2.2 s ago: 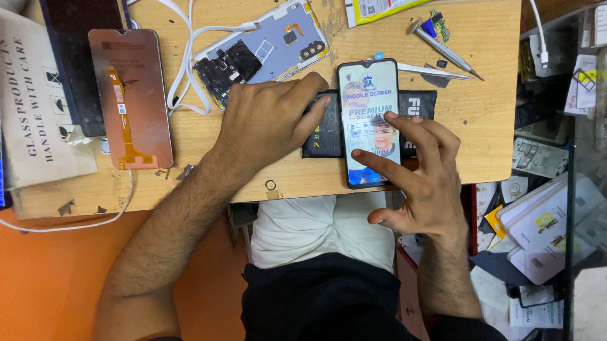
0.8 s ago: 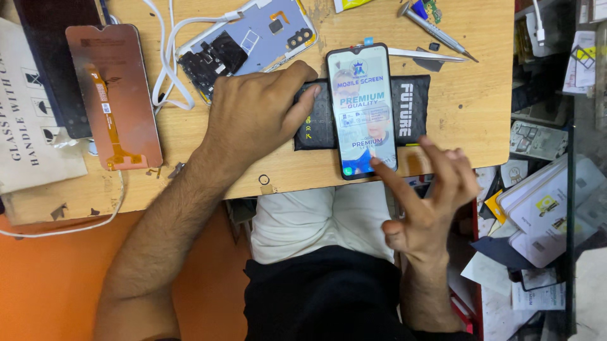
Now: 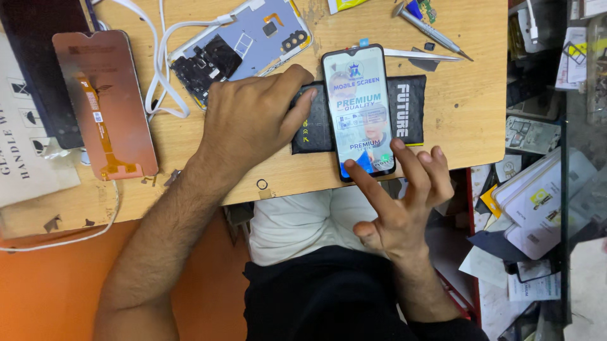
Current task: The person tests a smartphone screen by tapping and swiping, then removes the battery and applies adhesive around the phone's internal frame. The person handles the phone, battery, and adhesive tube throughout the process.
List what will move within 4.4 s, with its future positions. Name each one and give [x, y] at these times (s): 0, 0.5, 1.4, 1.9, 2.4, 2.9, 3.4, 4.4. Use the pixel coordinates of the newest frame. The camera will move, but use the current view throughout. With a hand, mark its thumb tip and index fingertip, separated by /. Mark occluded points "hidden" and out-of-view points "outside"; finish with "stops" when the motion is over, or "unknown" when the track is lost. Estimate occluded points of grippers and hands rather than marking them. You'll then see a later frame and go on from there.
right hand: [366, 224]/[361, 159] [381, 217]/[375, 156] [363, 109]/[346, 71] [347, 106]/[334, 64] [365, 108]/[354, 62] [383, 108]/[375, 59] [382, 122]/[377, 67] [385, 156]/[380, 91]

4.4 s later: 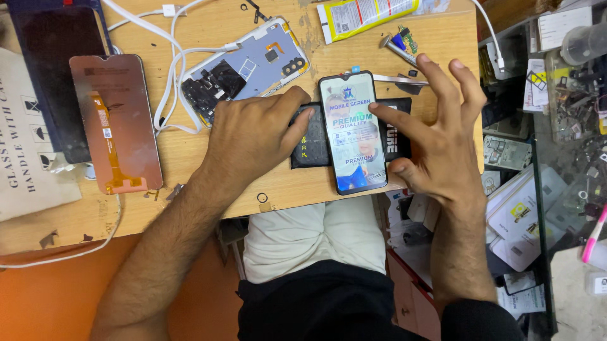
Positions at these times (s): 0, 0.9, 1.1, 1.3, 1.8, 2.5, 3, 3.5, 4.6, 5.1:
right hand: [382, 172]/[373, 115] [390, 229]/[378, 159] [392, 239]/[379, 167] [395, 245]/[382, 174] [395, 259]/[382, 186] [373, 257]/[360, 186] [362, 243]/[353, 175] [358, 223]/[348, 158] [344, 147]/[336, 99] [340, 135]/[331, 88]

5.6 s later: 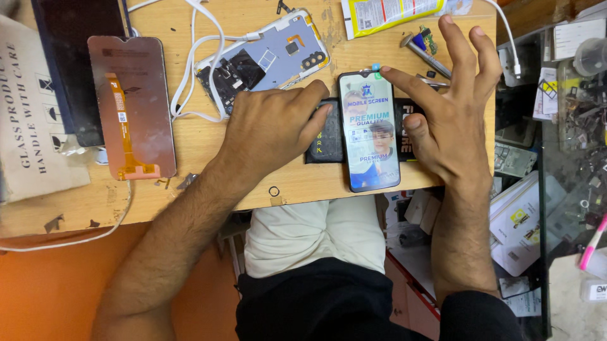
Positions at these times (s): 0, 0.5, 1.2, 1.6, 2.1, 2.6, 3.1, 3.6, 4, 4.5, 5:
right hand: [406, 117]/[388, 77] [420, 163]/[395, 116] [405, 254]/[385, 185] [393, 237]/[381, 171] [375, 229]/[370, 171] [390, 199]/[383, 147] [383, 180]/[371, 134] [373, 160]/[365, 118] [377, 158]/[360, 126] [373, 102]/[348, 86] [428, 98]/[393, 83]

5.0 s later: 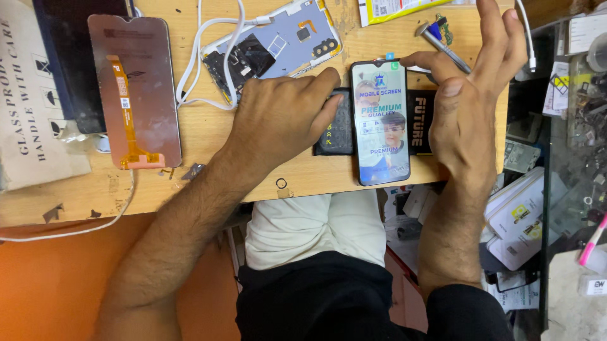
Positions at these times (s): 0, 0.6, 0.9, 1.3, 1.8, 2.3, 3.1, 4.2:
right hand: [451, 86]/[409, 71] [455, 176]/[409, 137] [456, 128]/[412, 90] [440, 110]/[400, 82] [441, 113]/[398, 82] [416, 181]/[377, 137] [415, 201]/[371, 157] [435, 231]/[394, 181]

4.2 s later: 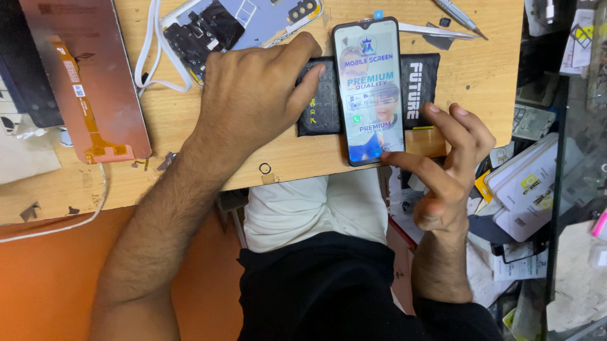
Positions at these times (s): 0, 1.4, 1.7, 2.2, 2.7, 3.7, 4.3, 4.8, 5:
right hand: [432, 213]/[389, 157] [449, 206]/[395, 154] [445, 202]/[395, 152] [438, 212]/[389, 157] [409, 217]/[372, 162] [433, 211]/[385, 161] [456, 202]/[401, 153] [415, 213]/[372, 162] [406, 218]/[367, 163]

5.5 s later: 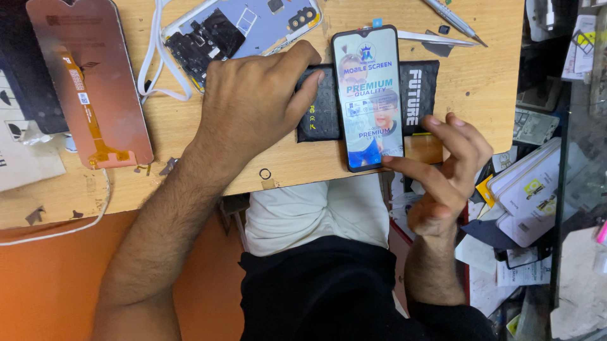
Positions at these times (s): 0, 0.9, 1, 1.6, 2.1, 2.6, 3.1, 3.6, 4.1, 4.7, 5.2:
smartphone with printed screen film and open back: [368, 99] [368, 99] [368, 99] [368, 99] [365, 99] [366, 99] [389, 95] [387, 89] [374, 93] [370, 95] [370, 95]
left hand: [321, 77]/[300, 70] [321, 75]/[303, 71] [320, 75]/[302, 70] [320, 75]/[301, 70] [335, 114]/[321, 74] [335, 118]/[316, 71] [328, 114]/[308, 71] [303, 64]/[294, 43] [310, 76]/[299, 60] stops
right hand: [441, 219]/[387, 160] [429, 214]/[385, 162] [428, 215]/[384, 162] [454, 192]/[413, 150] [395, 118]/[414, 97] [389, 113]/[411, 92] [391, 118]/[411, 88] [401, 109]/[403, 96] [388, 115]/[388, 94] [368, 83]/[352, 61] [370, 83]/[368, 62]

